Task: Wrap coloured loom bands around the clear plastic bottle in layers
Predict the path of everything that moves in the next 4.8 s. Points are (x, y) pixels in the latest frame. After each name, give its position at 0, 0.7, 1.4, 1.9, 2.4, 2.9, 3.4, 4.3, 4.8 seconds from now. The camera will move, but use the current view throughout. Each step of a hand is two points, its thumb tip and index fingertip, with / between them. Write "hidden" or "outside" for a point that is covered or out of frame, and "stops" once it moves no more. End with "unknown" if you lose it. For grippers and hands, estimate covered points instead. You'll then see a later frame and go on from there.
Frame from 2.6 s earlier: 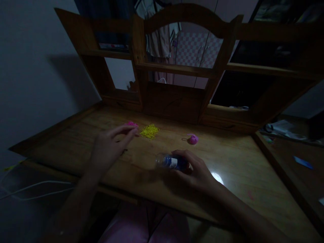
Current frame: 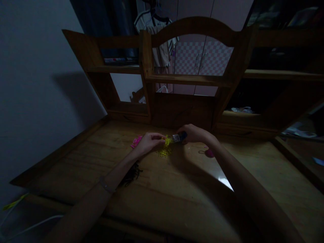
clear plastic bottle: (177, 138) (173, 135) (168, 135) (169, 133) (170, 133) (170, 136) (168, 127) (162, 130) (141, 122)
yellow loom bands: (167, 143) (165, 138) (163, 133) (163, 133) (165, 135) (166, 140) (166, 126) (162, 133) (160, 149)
left hand: (166, 142)/(167, 140) (164, 134)/(162, 132) (155, 130)/(161, 128) (157, 129)/(158, 125) (159, 128)/(158, 124) (152, 128)/(157, 125) (139, 121)/(140, 118) (156, 127)/(156, 116) (143, 117)/(141, 115)
right hand: (185, 143)/(177, 137) (180, 144)/(173, 137) (173, 143)/(167, 137) (175, 143)/(169, 137) (175, 143)/(169, 136) (174, 145)/(168, 137) (170, 136)/(168, 128) (164, 140)/(163, 133) (157, 139)/(157, 135)

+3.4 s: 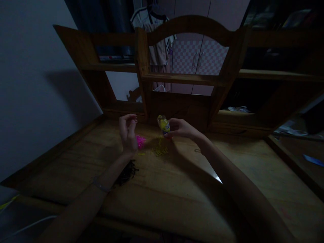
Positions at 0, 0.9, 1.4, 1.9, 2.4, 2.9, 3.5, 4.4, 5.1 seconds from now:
clear plastic bottle: (164, 126) (158, 129) (137, 121) (130, 123) (133, 124) (124, 123) (144, 126) (157, 137) (161, 140)
yellow loom bands: (163, 125) (158, 131) (156, 147) (157, 148) (157, 148) (157, 147) (158, 149) (173, 129) (161, 128)
left hand: (134, 120)/(136, 116) (152, 126)/(152, 115) (138, 116)/(137, 114) (133, 116)/(131, 115) (139, 118)/(136, 116) (124, 112)/(123, 114) (151, 125)/(148, 120) (166, 139)/(165, 132) (168, 142)/(168, 136)
right hand: (166, 135)/(164, 127) (159, 139)/(159, 131) (153, 138)/(153, 134) (151, 154)/(152, 153) (152, 152)/(152, 150) (155, 148)/(153, 149) (160, 157)/(153, 149) (173, 127)/(171, 127) (164, 130)/(161, 128)

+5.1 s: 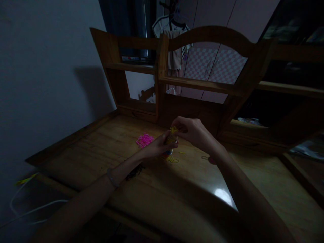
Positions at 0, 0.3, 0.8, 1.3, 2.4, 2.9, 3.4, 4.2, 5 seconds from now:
clear plastic bottle: (171, 142) (170, 143) (171, 143) (171, 143) (150, 125) (151, 125) (151, 125) (154, 126) (155, 127)
yellow loom bands: (174, 130) (172, 135) (172, 139) (172, 140) (149, 122) (150, 123) (151, 123) (153, 124) (155, 125)
left hand: (178, 145)/(178, 139) (179, 146)/(178, 139) (178, 146)/(177, 139) (179, 145)/(179, 138) (156, 120)/(152, 116) (158, 121)/(153, 116) (158, 121)/(153, 116) (161, 123)/(157, 118) (162, 124)/(158, 119)
right hand: (176, 132)/(173, 130) (177, 132)/(176, 132) (177, 133)/(174, 133) (177, 131)/(175, 131) (154, 179)/(152, 184) (176, 145)/(168, 142) (166, 152)/(159, 154) (185, 152)/(180, 151) (181, 166)/(174, 165)

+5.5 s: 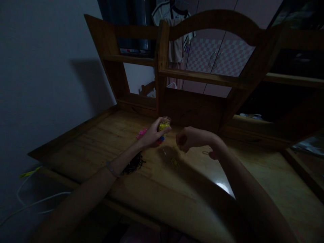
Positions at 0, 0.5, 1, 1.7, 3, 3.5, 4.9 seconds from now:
clear plastic bottle: (163, 130) (170, 136) (169, 137) (170, 137) (156, 125) stops
yellow loom bands: (164, 126) (171, 135) (170, 135) (171, 135) (157, 123) stops
left hand: (171, 128)/(170, 122) (177, 143)/(178, 131) (176, 141)/(177, 132) (176, 141)/(178, 129) (163, 119)/(160, 113) (164, 120)/(161, 114) (166, 122)/(163, 116)
right hand: (184, 150)/(180, 149) (177, 127)/(177, 126) (175, 128)/(176, 129) (177, 126)/(172, 125) (162, 154)/(156, 157) (176, 145)/(171, 144) (183, 145)/(181, 145)

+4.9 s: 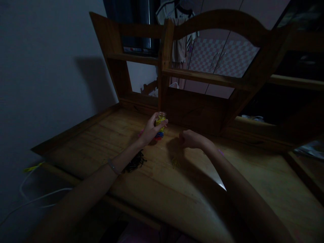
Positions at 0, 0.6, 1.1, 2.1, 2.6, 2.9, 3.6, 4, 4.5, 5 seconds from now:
clear plastic bottle: (160, 126) (160, 126) (160, 126) (160, 126) (161, 126) (161, 127) (161, 127) (161, 127) (172, 136) (174, 140)
yellow loom bands: (161, 123) (161, 124) (162, 124) (161, 123) (161, 123) (161, 123) (161, 124) (161, 124) (172, 135) (175, 139)
left hand: (168, 122)/(165, 115) (168, 122)/(166, 116) (168, 122)/(166, 116) (168, 122)/(166, 116) (168, 122)/(166, 116) (168, 122)/(166, 116) (169, 122)/(167, 116) (169, 122)/(167, 117) (180, 139)/(180, 129) (182, 146)/(182, 134)
right hand: (184, 145)/(182, 145) (183, 146)/(179, 146) (185, 153)/(183, 148) (180, 159)/(178, 159) (178, 164)/(172, 161) (179, 169)/(176, 165) (179, 170)/(170, 167) (180, 170)/(178, 168) (192, 132)/(187, 130) (185, 134)/(180, 133)

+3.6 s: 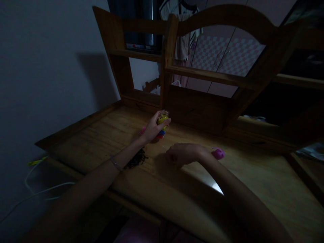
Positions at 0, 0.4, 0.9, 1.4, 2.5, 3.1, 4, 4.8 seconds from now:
clear plastic bottle: (163, 124) (163, 125) (173, 133) (176, 138) (175, 139) (173, 136) (175, 136) (177, 139)
yellow loom bands: (163, 122) (163, 121) (173, 133) (177, 137) (176, 137) (173, 133) (177, 135) (177, 139)
left hand: (171, 120)/(169, 114) (171, 120)/(169, 114) (182, 137)/(182, 127) (184, 144)/(184, 132) (184, 144)/(185, 135) (181, 134)/(180, 126) (184, 144)/(178, 115) (186, 148)/(182, 117)
right hand: (180, 167)/(171, 165) (181, 167)/(179, 166) (194, 130)/(189, 128) (187, 132)/(182, 131) (186, 131)/(181, 135) (181, 150)/(181, 146) (185, 128)/(181, 130) (196, 138)/(183, 136)

